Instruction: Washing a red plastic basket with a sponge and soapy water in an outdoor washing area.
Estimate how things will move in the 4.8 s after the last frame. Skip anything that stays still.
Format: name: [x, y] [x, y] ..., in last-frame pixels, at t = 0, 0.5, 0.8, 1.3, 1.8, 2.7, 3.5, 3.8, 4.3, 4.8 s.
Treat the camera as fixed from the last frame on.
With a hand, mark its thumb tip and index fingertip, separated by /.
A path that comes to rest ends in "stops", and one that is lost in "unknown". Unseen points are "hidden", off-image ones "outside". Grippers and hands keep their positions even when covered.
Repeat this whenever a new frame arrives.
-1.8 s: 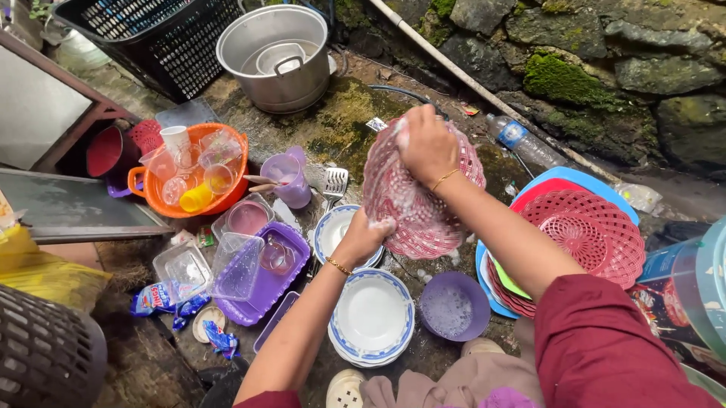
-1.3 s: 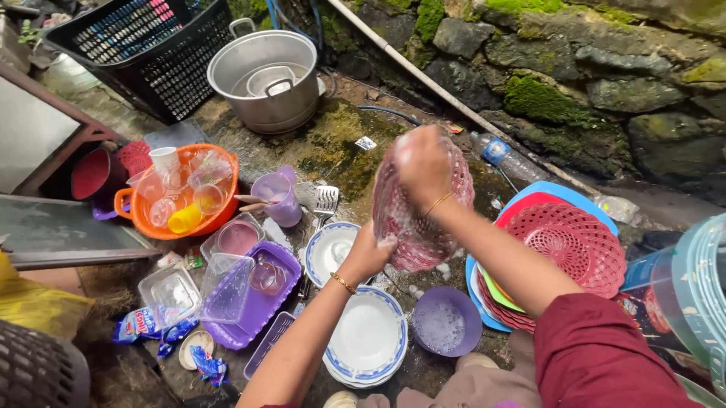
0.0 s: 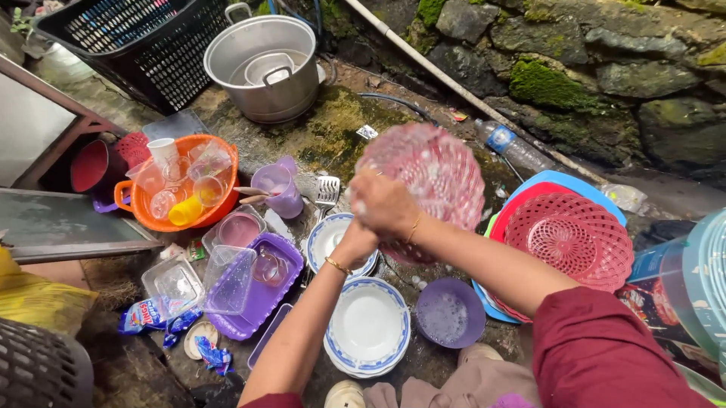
red woven plastic basket: [422, 190] [423, 188] [409, 189] [411, 205] [416, 201] [423, 208] [373, 140] [365, 149] [424, 187] [353, 177]
green soapy sponge: [358, 202] [352, 172] [418, 118] [382, 156] [414, 131] [416, 145] [377, 166] [360, 206] [389, 163] [478, 111]
left hand: [387, 243]/[394, 222] [394, 233]/[391, 214] [400, 236]/[393, 221] [384, 231]/[386, 217] [392, 233]/[394, 218] [390, 229]/[392, 205] [358, 177]/[327, 151] [327, 188]/[322, 182] [384, 205]/[369, 184] [326, 191]/[317, 167]
right hand: [351, 204]/[354, 191] [353, 164]/[356, 151] [414, 113]/[420, 117] [383, 154]/[390, 148] [415, 128]/[425, 124] [409, 145]/[418, 144] [371, 168]/[380, 159] [355, 221]/[357, 193] [377, 176]/[388, 159] [472, 109]/[482, 102]

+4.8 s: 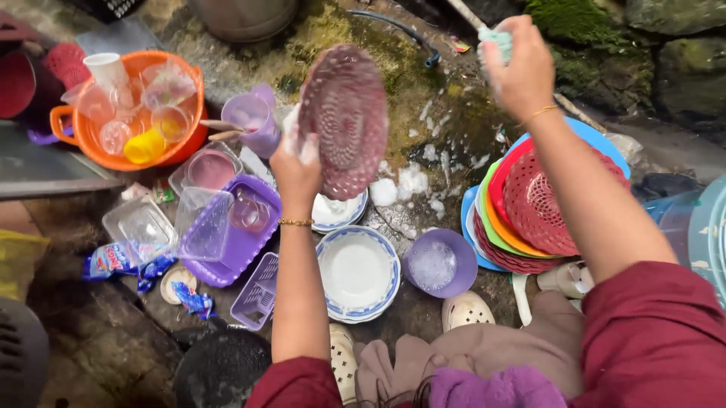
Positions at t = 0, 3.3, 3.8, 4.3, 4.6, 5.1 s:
red woven plastic basket: [343, 120] [607, 139] [601, 132] [581, 119] [429, 123] [392, 180]
green soapy sponge: [495, 45] hidden hidden hidden [595, 157] [568, 214]
left hand: [310, 136]/[300, 105] [467, 219]/[468, 230] [450, 203]/[459, 235] [476, 221]/[478, 215] [395, 163]/[380, 151] [379, 199]/[361, 199]

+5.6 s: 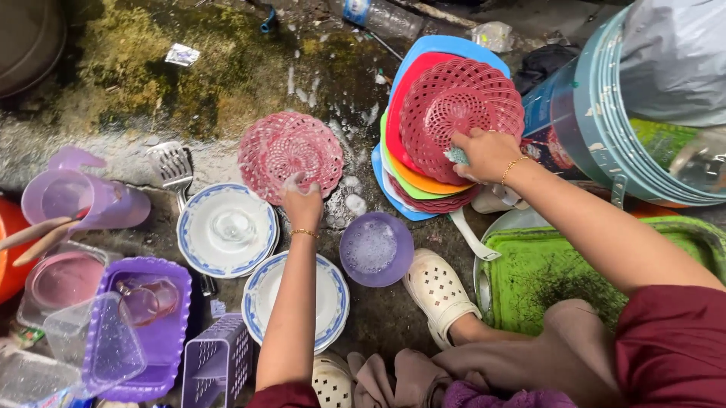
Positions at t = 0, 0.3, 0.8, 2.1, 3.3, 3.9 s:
red woven plastic basket: [461, 120] [461, 120] [458, 121] [305, 133] [313, 136] [318, 136]
green soapy sponge: [457, 155] [476, 141] [474, 161] [385, 232] hidden [397, 240]
left hand: [314, 183]/[303, 174] [395, 162]/[390, 154] [422, 151]/[388, 133] [242, 185]/[220, 177] [244, 201]/[225, 188] [247, 202]/[230, 189]
right hand: [453, 168]/[455, 143] [472, 155]/[477, 132] [469, 172]/[474, 151] [392, 242]/[383, 220] [403, 240]/[400, 222] [402, 250]/[403, 230]

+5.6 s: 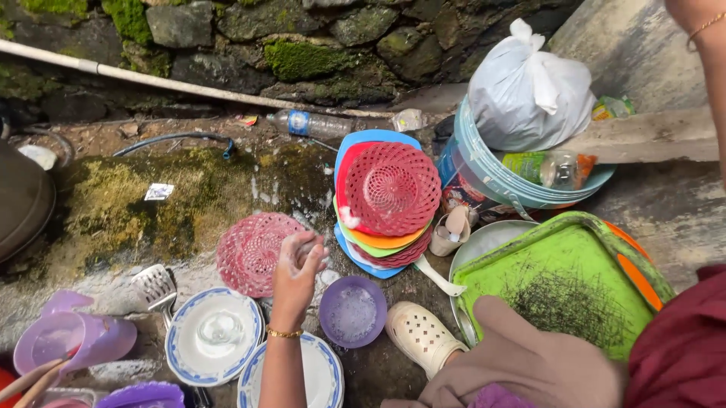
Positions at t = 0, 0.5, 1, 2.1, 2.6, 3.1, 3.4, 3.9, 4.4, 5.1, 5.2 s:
red woven plastic basket: hidden [595, 2] [632, 4] [309, 165] [302, 172] [286, 184] [248, 185] [232, 192] [248, 223] [309, 218] [313, 216]
green soapy sponge: hidden outside hidden [414, 185] [406, 186] [393, 167] [373, 182] [342, 301] [351, 280] [277, 224] [264, 263]
left hand: [321, 247]/[312, 234] [318, 251]/[316, 239] [316, 247]/[314, 236] [296, 244]/[289, 229] [292, 254]/[291, 243] [281, 255]/[271, 241] [252, 257]/[246, 249] [236, 259]/[227, 250] [206, 284]/[213, 269] [229, 285]/[248, 257] [240, 282]/[257, 255]

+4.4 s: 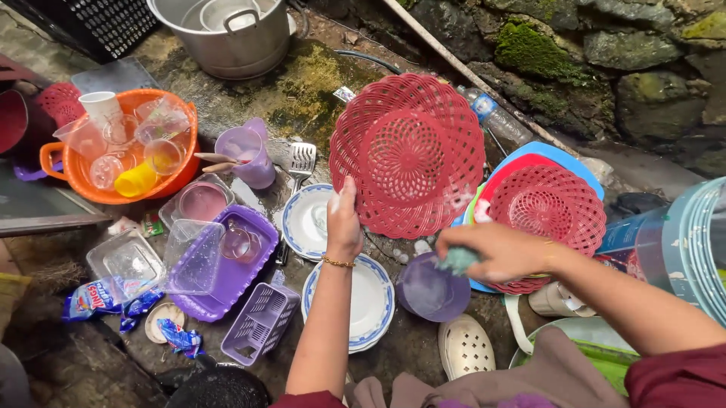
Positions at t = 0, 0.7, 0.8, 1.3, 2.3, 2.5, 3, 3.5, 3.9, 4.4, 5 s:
red woven plastic basket: [406, 155] [454, 186] [461, 186] [456, 220] [424, 197] [446, 215] [460, 216] [452, 222] [455, 219] [443, 212] [411, 185]
green soapy sponge: [458, 260] [444, 168] [406, 192] [431, 137] [395, 177] [425, 142] [386, 198] [399, 167] [387, 184] [429, 136] [371, 197]
left hand: [347, 178]/[357, 172] [361, 192]/[383, 183] [370, 195]/[392, 185] [419, 228]/[410, 195] [400, 215]/[376, 188] [418, 224]/[402, 198] [418, 237]/[409, 216] [421, 238]/[417, 217] [417, 234]/[400, 204] [409, 228]/[400, 207] [358, 206]/[368, 197]
right hand: [467, 271]/[441, 256] [447, 189]/[426, 150] [411, 207]/[399, 172] [406, 150]/[418, 147] [389, 182]/[398, 171] [412, 160]/[421, 145] [382, 194]/[383, 184] [395, 169]/[397, 162] [389, 188]/[387, 177] [414, 151]/[420, 140] [369, 210]/[364, 193]

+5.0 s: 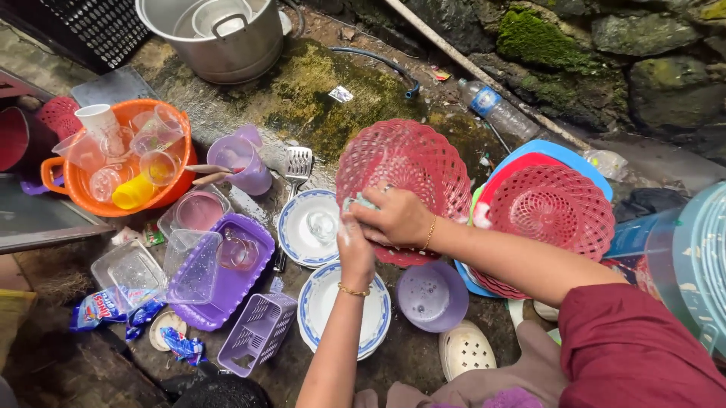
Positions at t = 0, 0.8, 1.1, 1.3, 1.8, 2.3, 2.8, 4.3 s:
red woven plastic basket: [404, 190] [382, 161] [365, 117] [360, 76] [356, 124] [363, 158] [374, 157] [330, 164]
green soapy sponge: [362, 205] [359, 162] [349, 81] [324, 79] [292, 129] [325, 153] [332, 190] hidden
left hand: [350, 214]/[361, 204] [319, 191]/[336, 180] [307, 149]/[316, 143] [287, 88]/[304, 89] [283, 153]/[316, 155] [300, 164]/[317, 162] [308, 173]/[328, 173] [257, 180]/[287, 175]
right hand: [359, 219]/[355, 202] [363, 177]/[351, 159] [348, 99]/[348, 73] [324, 93]/[321, 65] [297, 143]/[291, 122] [327, 163]/[326, 146] [329, 200]/[325, 184] [341, 229]/[338, 218]

